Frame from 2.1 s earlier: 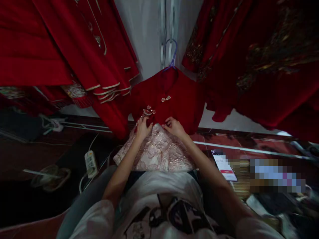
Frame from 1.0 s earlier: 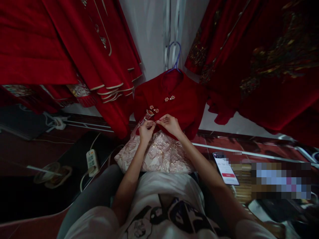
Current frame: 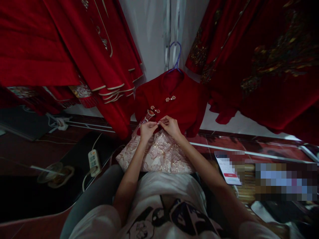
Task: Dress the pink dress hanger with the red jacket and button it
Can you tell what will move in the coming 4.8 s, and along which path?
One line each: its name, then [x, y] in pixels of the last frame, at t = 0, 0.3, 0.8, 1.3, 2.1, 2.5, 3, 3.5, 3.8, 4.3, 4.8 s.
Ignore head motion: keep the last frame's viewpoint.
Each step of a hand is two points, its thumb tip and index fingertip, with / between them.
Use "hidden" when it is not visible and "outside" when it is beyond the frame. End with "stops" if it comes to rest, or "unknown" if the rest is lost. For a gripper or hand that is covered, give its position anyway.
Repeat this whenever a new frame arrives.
red jacket with gold clasps: [171, 105] [171, 104] [171, 104] [171, 105] [171, 105] [171, 105] [172, 105] [173, 105] [173, 105] [172, 105] [173, 91]
left hand: [158, 125]/[157, 124] [154, 130]/[152, 128] [159, 127]/[158, 125] [160, 127]/[158, 126] [156, 111]/[156, 111] [155, 109]/[156, 109] [157, 110]/[157, 111] [176, 102]/[174, 99] [171, 93]/[171, 93] [170, 98]/[169, 90] [135, 84]/[137, 82]
right hand: [160, 122]/[160, 122] [165, 133]/[165, 121] [165, 125]/[166, 121] [161, 127]/[164, 125] [176, 127]/[176, 126] [173, 127]/[174, 125] [173, 127]/[174, 126] [179, 135]/[179, 132] [181, 133]/[179, 132] [168, 88]/[167, 89] [192, 89]/[200, 86]

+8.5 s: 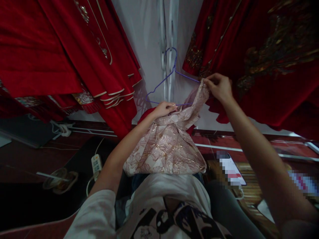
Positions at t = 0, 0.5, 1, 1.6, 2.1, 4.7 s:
red jacket with gold clasps: [147, 116] [147, 116] [147, 116] [147, 116] [141, 126] [167, 96]
pink brocade dress: [167, 140] [165, 138] [165, 138] [165, 137] [165, 138] [162, 152]
left hand: [178, 108]/[177, 113] [138, 97]/[137, 99] [137, 96]/[137, 96] [144, 107]/[143, 104] [146, 117]/[146, 115] [153, 89]/[151, 90]
right hand: [205, 81]/[204, 81] [198, 81]/[198, 82] [198, 81]/[198, 82] [197, 83]/[198, 85] [198, 82]/[198, 83] [188, 83]/[189, 80]

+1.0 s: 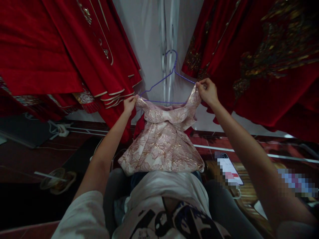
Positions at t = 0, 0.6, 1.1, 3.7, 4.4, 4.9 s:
red jacket with gold clasps: [140, 126] [140, 126] [141, 126] [167, 97] [169, 98] [169, 108]
pink brocade dress: [164, 137] [164, 137] [165, 138] [162, 148] stops
left hand: [137, 96]/[138, 97] [143, 107]/[143, 104] [146, 117]/[146, 115] [153, 89]/[151, 91] [155, 93]/[152, 94] [157, 92]/[163, 97]
right hand: [197, 83]/[197, 83] [196, 84]/[197, 86] [197, 84]/[197, 85] [187, 84]/[188, 81] [192, 99]/[195, 96] [162, 100]/[164, 98]

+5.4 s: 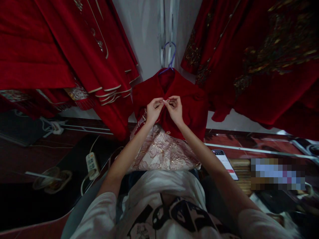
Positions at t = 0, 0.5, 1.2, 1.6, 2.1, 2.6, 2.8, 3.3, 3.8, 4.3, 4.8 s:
left hand: [165, 102]/[163, 100] [166, 103]/[164, 100] [165, 102]/[165, 100] [168, 101]/[167, 99] [164, 112]/[167, 114] [151, 112]/[147, 109] [151, 112]/[147, 109] [149, 110]/[149, 110] [150, 109]/[150, 108] [150, 110]/[151, 109] [152, 111]/[151, 108]
right hand: [165, 102]/[170, 99] [166, 99]/[168, 99] [165, 100]/[169, 98] [167, 98]/[172, 94] [170, 117]/[175, 111] [181, 115]/[181, 115] [185, 113]/[185, 112] [169, 114]/[173, 111] [153, 109]/[153, 105] [155, 110]/[154, 107] [157, 109]/[158, 106]

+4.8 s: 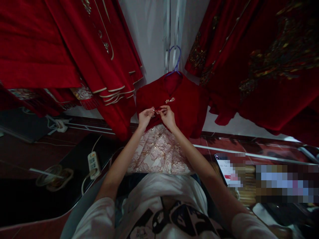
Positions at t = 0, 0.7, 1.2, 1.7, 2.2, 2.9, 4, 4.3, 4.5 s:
left hand: [155, 113]/[154, 109] [155, 113]/[155, 110] [155, 112]/[155, 111] [150, 127]/[146, 121] [152, 126]/[148, 119] [155, 127]/[151, 125] [157, 127]/[155, 125] [156, 127]/[154, 126] [152, 126]/[151, 124]
right hand: [160, 111]/[161, 108] [158, 111]/[157, 108] [158, 110]/[157, 108] [167, 123]/[166, 122] [168, 127]/[172, 126] [157, 124]/[158, 124] [157, 124]/[158, 124] [157, 123]/[158, 124] [159, 124]/[160, 122]

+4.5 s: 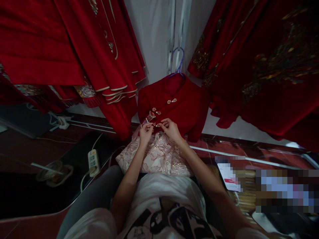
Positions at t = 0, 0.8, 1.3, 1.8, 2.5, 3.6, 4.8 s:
left hand: [153, 126]/[152, 124] [158, 128]/[157, 127] [157, 117]/[157, 116] [157, 112]/[157, 113] [173, 104]/[174, 102] [174, 103]/[173, 100] [174, 99]/[174, 99]
right hand: [160, 124]/[161, 123] [162, 128]/[162, 124] [168, 131]/[166, 128] [170, 131]/[168, 127] [176, 137]/[173, 132] [172, 137]/[171, 133] [171, 126]/[171, 124]

